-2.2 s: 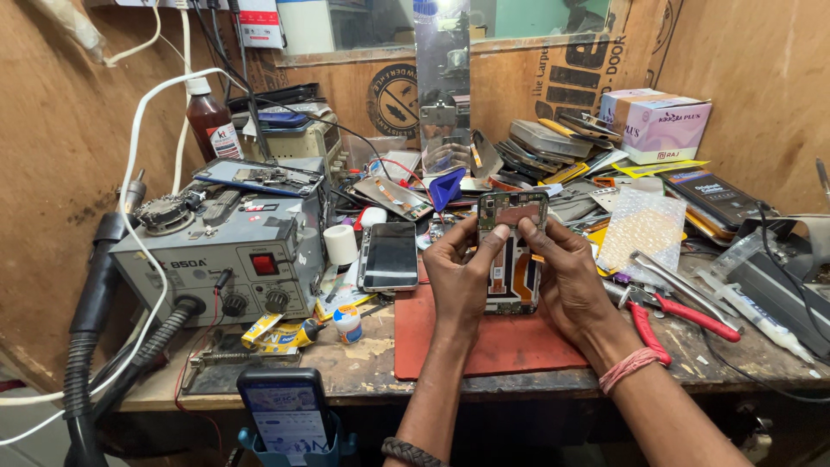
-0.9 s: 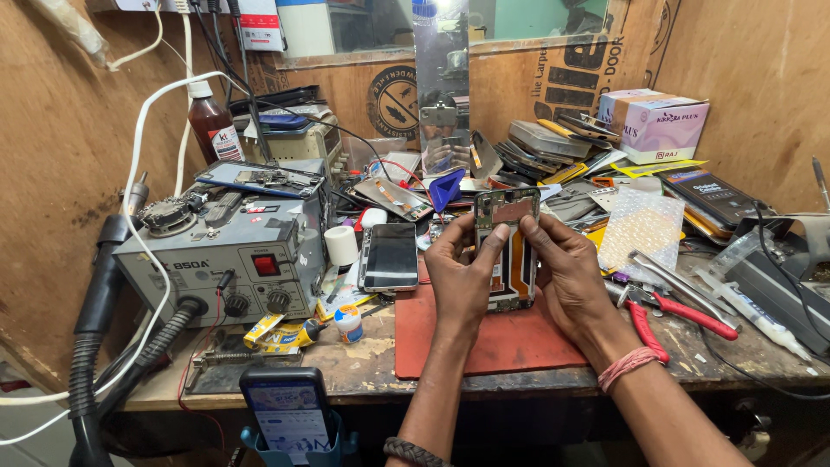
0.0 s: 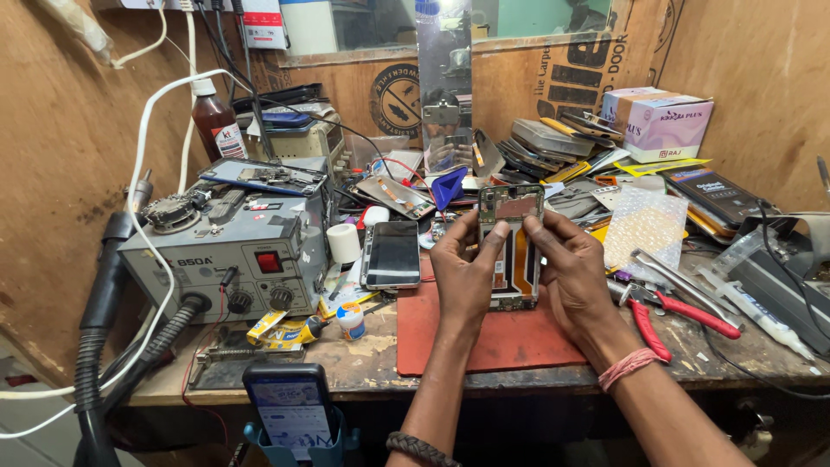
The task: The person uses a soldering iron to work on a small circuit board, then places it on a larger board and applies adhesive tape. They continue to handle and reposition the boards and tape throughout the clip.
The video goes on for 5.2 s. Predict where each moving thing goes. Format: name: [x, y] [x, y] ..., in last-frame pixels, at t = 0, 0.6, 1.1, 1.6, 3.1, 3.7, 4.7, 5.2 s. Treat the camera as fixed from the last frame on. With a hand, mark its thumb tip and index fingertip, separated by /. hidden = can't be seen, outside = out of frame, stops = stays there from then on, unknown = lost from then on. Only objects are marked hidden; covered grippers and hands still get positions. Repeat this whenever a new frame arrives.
opened phone chassis with orange flex cables: [511, 249] [516, 249] [516, 249] [514, 249] [489, 264] [487, 266] [495, 263] [491, 256]
left hand: [502, 227]/[496, 208] [505, 230]/[504, 215] [499, 231]/[497, 213] [493, 224]/[492, 208] [466, 230]/[441, 213] [460, 232]/[443, 218] [472, 220]/[460, 208] [446, 219]/[449, 210]
right hand: [535, 225]/[523, 214] [539, 229]/[532, 221] [537, 225]/[526, 216] [536, 226]/[526, 216] [522, 253]/[504, 247] [520, 254]/[504, 248] [511, 250]/[500, 249] [501, 256]/[509, 230]

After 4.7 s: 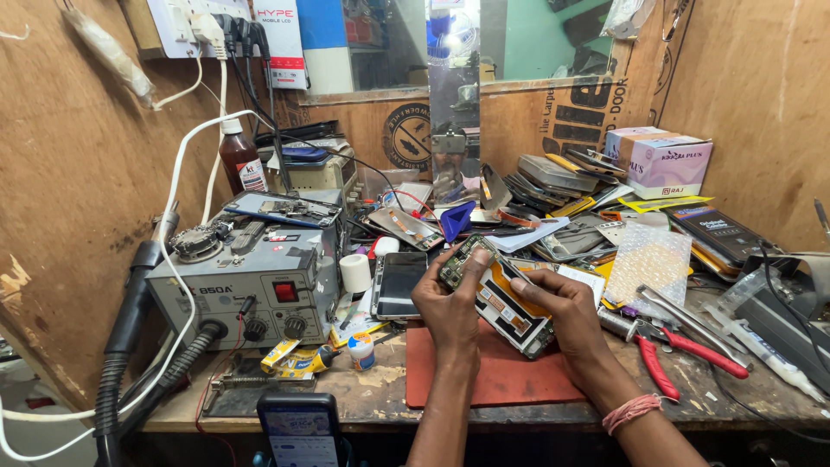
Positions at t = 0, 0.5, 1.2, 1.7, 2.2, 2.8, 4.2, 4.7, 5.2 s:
opened phone chassis with orange flex cables: [503, 297] [499, 290] [522, 261] [499, 326] [510, 343] stops
white tape roll: [355, 272] [355, 272] [355, 272] [355, 272] [355, 272] [355, 272] [516, 298] [503, 289] [512, 285]
left hand: [481, 254]/[470, 243] [457, 253]/[459, 245] [471, 321]/[469, 320] [428, 295]/[430, 295] [401, 305]/[413, 322] [377, 304]/[393, 321] [516, 310]/[505, 275] [496, 292]/[493, 266] [500, 295]/[494, 286]
right hand: [519, 284]/[509, 283] [509, 290]/[517, 265] [524, 277]/[526, 258] [506, 354]/[503, 305] [442, 315]/[428, 269] [374, 273]/[359, 257] [537, 284]/[523, 293] [516, 305]/[512, 289] [512, 306]/[511, 286]

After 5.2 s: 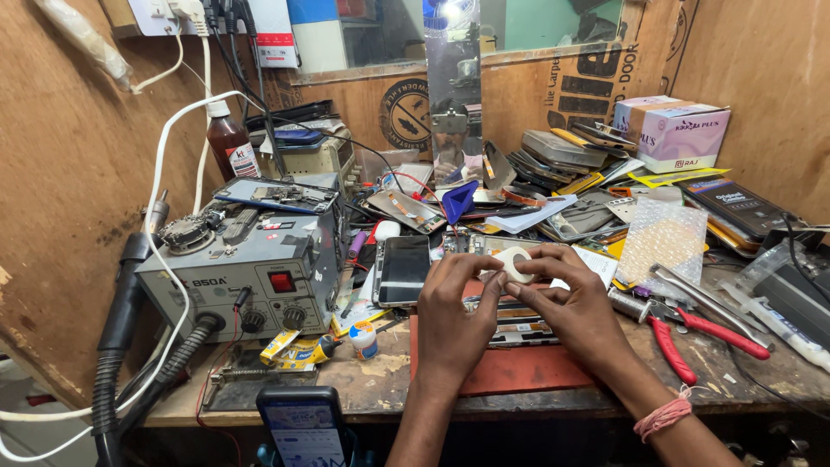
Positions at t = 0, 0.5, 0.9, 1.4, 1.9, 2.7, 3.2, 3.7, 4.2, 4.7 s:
white tape roll: [514, 266] [514, 267] [511, 273] [517, 276] [514, 271] [519, 300] [527, 310] [522, 291] [521, 291] [531, 277]
left hand: [501, 277]/[495, 268] [498, 274]/[490, 267] [486, 269]/[481, 263] [496, 273]/[484, 265] [498, 277]/[488, 268] [509, 285]/[506, 275] [519, 295]/[516, 281] [507, 284]/[501, 268] [505, 281]/[498, 276] [497, 269]/[494, 265]
right hand: [514, 288]/[512, 267] [511, 287]/[514, 270] [507, 295]/[512, 272] [518, 281]/[520, 271] [513, 291]/[516, 273] [522, 278]/[516, 289] [534, 273]/[518, 293] [531, 271]/[518, 283] [525, 276]/[515, 286] [542, 258]/[524, 267]

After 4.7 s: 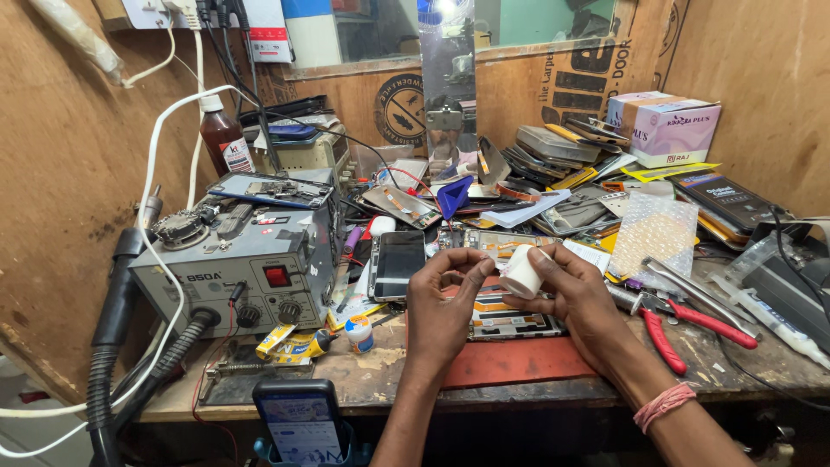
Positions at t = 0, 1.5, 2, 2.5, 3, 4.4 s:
white tape roll: [525, 271] [525, 285] [533, 270] [526, 275] [524, 275] [357, 238]
small strip of translucent tape: hidden [493, 272] [463, 263] [454, 267] [448, 259] [452, 233]
left hand: [491, 263]/[489, 259] [509, 287]/[487, 263] [485, 268]/[455, 243] [461, 267]/[432, 242] [453, 265]/[430, 249] [453, 245]/[451, 239]
right hand: [536, 252]/[518, 261] [524, 272]/[512, 274] [538, 253]/[523, 255] [541, 252]/[525, 255] [543, 260]/[532, 259] [498, 252]/[486, 239]

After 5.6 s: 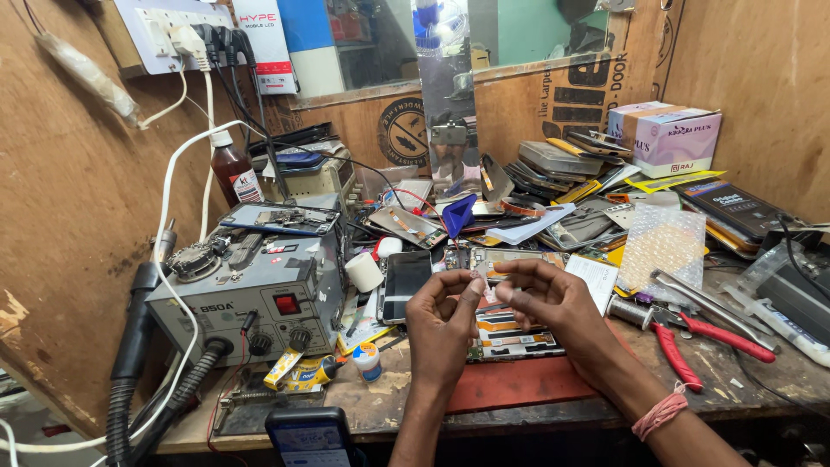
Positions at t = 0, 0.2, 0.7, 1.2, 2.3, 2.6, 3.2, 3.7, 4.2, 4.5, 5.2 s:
opened phone chassis with orange flex cables: [514, 336] [514, 336] [514, 336] [514, 336] [514, 336] [514, 336] [514, 336] [514, 336] [516, 328] [517, 333] [520, 318]
small strip of translucent tape: [489, 288] [491, 289] [499, 288] [503, 283] [500, 284] [501, 285] [535, 263] [542, 263] [516, 274] [515, 277] [542, 264]
left hand: [479, 283]/[479, 279] [487, 287]/[487, 287] [496, 293]/[490, 286] [492, 293]/[490, 285] [493, 295]/[492, 291] [493, 296]/[491, 296] [474, 276]/[456, 258] [494, 248]/[489, 240] [471, 376]/[447, 326] [471, 368]/[456, 316] [484, 314]/[481, 284]
right hand: [508, 295]/[500, 274] [510, 289]/[499, 273] [507, 289]/[503, 292] [521, 274]/[511, 281] [517, 274]/[502, 282] [513, 283]/[506, 285] [538, 266]/[537, 268] [543, 266]/[542, 266] [520, 275]/[518, 275] [521, 278]/[519, 279] [543, 260]/[550, 263]

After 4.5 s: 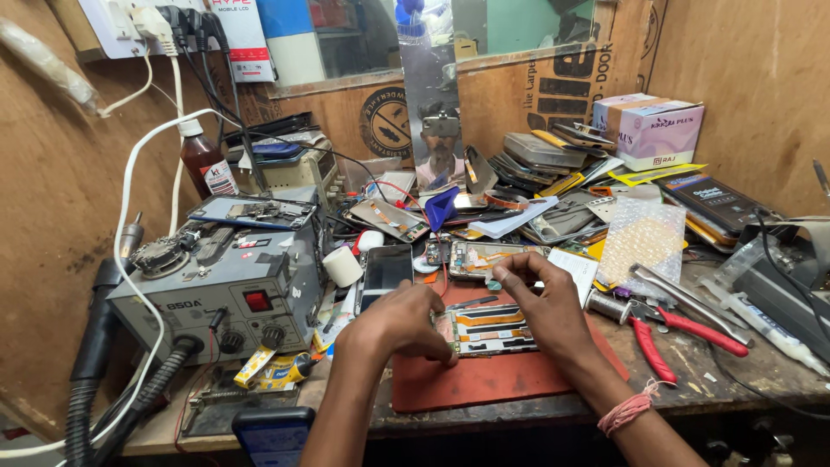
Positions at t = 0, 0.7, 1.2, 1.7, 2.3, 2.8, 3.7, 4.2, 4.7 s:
opened phone chassis with orange flex cables: [486, 331] [491, 314] [484, 313] [473, 312] [456, 280] [490, 274] stops
small strip of translucent tape: [494, 272] [520, 259] [466, 282] [451, 283] [495, 250] [508, 226] [489, 236] stops
left hand: [448, 365]/[435, 311] [462, 309]/[460, 279] [461, 310]/[459, 281] [458, 311]/[453, 283] [459, 245]/[452, 236] [497, 251]/[490, 234] [497, 255]/[486, 224] [497, 257]/[494, 236] [499, 258]/[493, 234]
right hand: [499, 273]/[498, 274] [521, 255]/[528, 258] [470, 282]/[481, 274] [455, 283]/[466, 277] [509, 247]/[505, 245] [524, 223]/[520, 219] [501, 239]/[502, 228] [497, 237]/[504, 226] [504, 239]/[513, 215]

